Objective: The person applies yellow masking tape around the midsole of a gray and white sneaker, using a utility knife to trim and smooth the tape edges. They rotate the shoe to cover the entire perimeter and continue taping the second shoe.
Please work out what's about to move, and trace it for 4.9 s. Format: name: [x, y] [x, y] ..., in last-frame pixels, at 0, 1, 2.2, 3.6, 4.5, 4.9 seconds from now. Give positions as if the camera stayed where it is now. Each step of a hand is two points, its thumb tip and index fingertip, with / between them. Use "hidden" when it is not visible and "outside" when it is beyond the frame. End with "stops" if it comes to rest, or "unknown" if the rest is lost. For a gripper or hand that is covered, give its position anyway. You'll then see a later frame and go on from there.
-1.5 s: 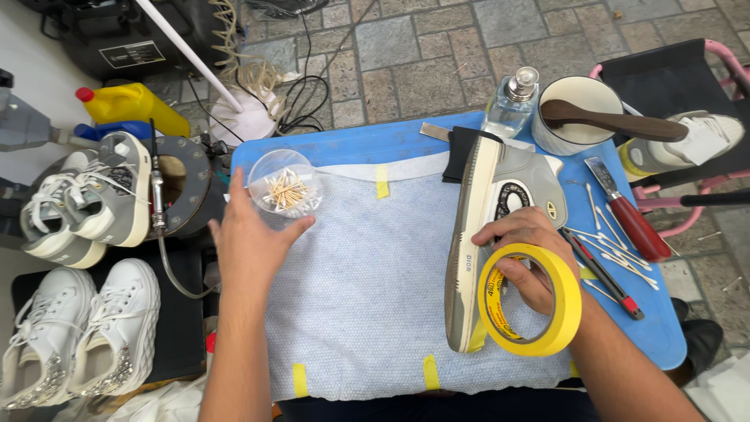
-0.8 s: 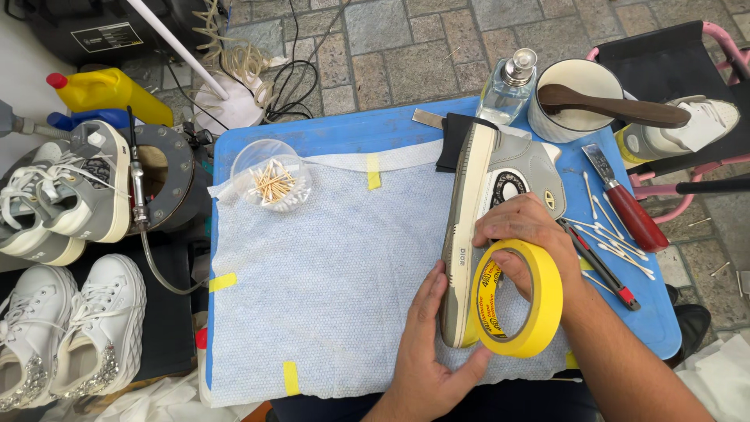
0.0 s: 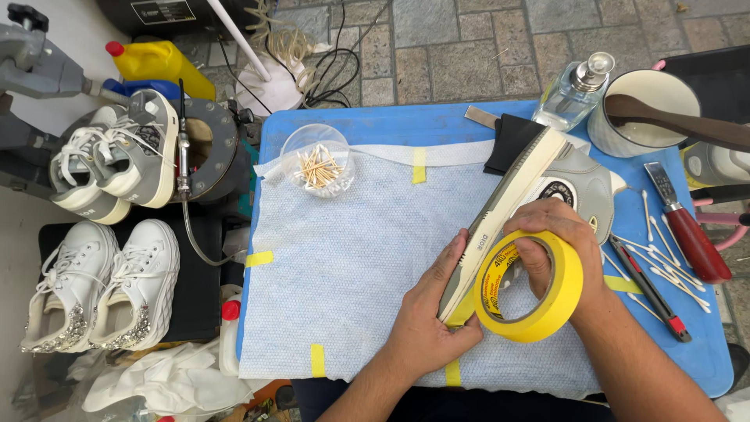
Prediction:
gray and white sneaker: [516, 213] [517, 212] [520, 209] [518, 211] [503, 222] [500, 222]
yellow masking tape roll: [529, 286] [529, 284] [538, 267] [540, 269] [531, 272] [523, 276]
left hand: [477, 317]/[460, 233] [469, 308]/[452, 245] [465, 296]/[453, 248] [493, 302]/[455, 243] [485, 316]/[449, 264] [465, 297]/[450, 272]
right hand: [515, 242]/[523, 223] [508, 240]/[527, 216] [525, 223]/[543, 198] [510, 231]/[532, 204] [515, 231]/[534, 210] [510, 236]/[529, 215]

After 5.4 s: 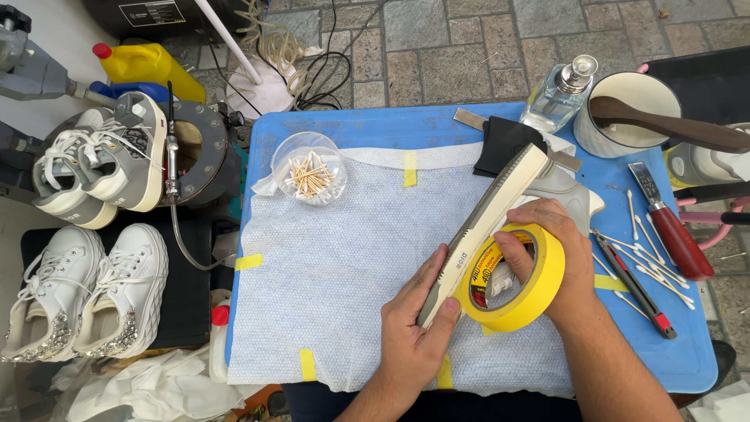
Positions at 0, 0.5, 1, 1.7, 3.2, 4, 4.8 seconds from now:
gray and white sneaker: [492, 225] [492, 225] [498, 231] [445, 284] stops
yellow masking tape roll: [511, 278] [512, 279] [509, 300] [513, 298] [511, 317] [504, 326] [495, 320]
left hand: [458, 299]/[440, 248] [444, 306]/[436, 249] [455, 305]/[436, 242] [381, 326]/[384, 265] [382, 314]/[362, 294] [399, 315]/[362, 299] [402, 316]/[386, 289]
right hand: [497, 239]/[520, 215] [486, 247]/[502, 214] [497, 257]/[523, 234] [514, 281]/[526, 261] [531, 314]/[532, 285] [528, 326]/[526, 302] [523, 333]/[521, 294]

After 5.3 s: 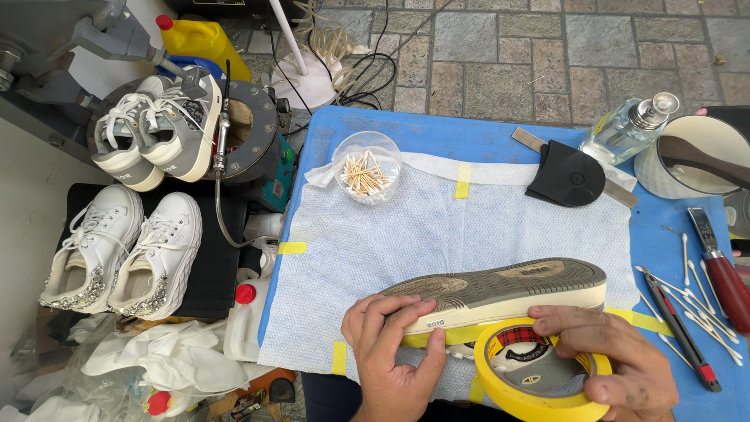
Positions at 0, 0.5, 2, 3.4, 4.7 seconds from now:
gray and white sneaker: [490, 305] [490, 307] [504, 314] [479, 250] [482, 249]
yellow masking tape roll: [543, 370] [538, 374] [606, 361] [565, 294] [573, 292]
left hand: [442, 335]/[429, 308] [454, 335]/[428, 309] [470, 316]/[460, 290] [448, 272]/[433, 247] [461, 269]/[444, 247]
right hand: [572, 399]/[580, 359] [562, 390]/[559, 359] [584, 338]/[598, 315] [577, 290]/[594, 262] [591, 288]/[612, 253]

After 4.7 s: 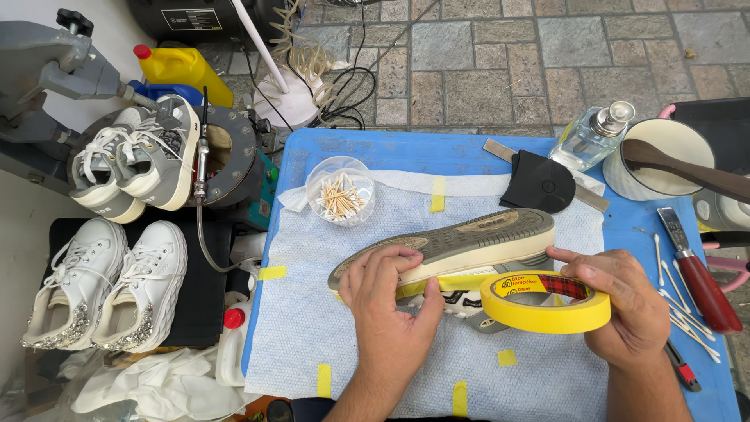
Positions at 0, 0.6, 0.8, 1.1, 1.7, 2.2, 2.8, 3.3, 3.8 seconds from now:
yellow masking tape roll: [545, 301] [558, 297] [556, 293] [555, 295] [579, 292] [574, 294] [573, 312] [567, 319] [575, 315]
left hand: [436, 286]/[417, 266] [440, 288]/[415, 269] [441, 289]/[424, 263] [447, 284]/[437, 253] [454, 285]/[435, 257] [462, 283]/[433, 260] [472, 295]/[434, 265] [469, 297]/[434, 272] [480, 301]/[460, 263]
right hand: [563, 296]/[577, 261] [565, 294]/[588, 252] [566, 288]/[590, 250] [564, 289]/[585, 249] [588, 278]/[602, 247] [587, 284]/[612, 242] [592, 304]/[613, 272] [585, 314]/[610, 280] [599, 309]/[624, 278]

